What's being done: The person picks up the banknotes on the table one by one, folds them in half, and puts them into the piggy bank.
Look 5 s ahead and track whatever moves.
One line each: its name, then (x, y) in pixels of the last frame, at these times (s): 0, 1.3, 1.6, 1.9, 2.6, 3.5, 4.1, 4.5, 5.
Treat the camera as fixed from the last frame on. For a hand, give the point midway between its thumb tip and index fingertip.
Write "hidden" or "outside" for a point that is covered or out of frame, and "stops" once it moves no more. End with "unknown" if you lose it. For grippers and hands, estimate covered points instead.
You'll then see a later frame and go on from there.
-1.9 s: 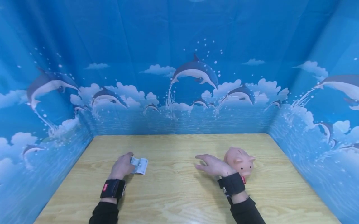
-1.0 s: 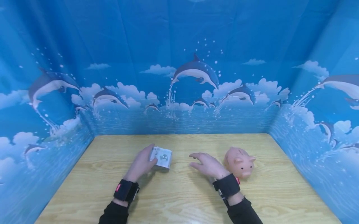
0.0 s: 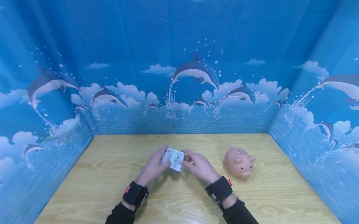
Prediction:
pale blue-green banknote: (173, 159) (177, 155) (179, 153) (181, 152) stops
left hand: (168, 153) (170, 149) (174, 149) (177, 149) (178, 148) (179, 149) (180, 150) (180, 151) (181, 153)
right hand: (180, 157) (183, 153) (182, 151) (182, 151) (182, 146) stops

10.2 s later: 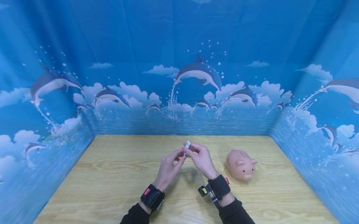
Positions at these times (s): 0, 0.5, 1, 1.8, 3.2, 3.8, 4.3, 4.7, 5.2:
pale blue-green banknote: (187, 147) (188, 149) (199, 148) (223, 146) (247, 148) stops
left hand: (186, 154) (187, 155) (188, 157) (197, 154) (238, 157) (243, 160) stops
right hand: (182, 147) (183, 149) (196, 147) (220, 145) (244, 149) (243, 149) (243, 148) (243, 148) (242, 152)

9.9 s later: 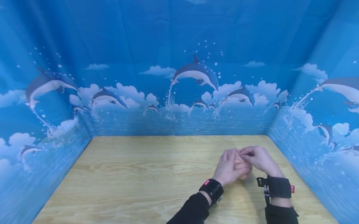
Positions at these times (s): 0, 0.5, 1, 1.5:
right hand: (239, 155) (237, 146) (235, 146) (233, 146)

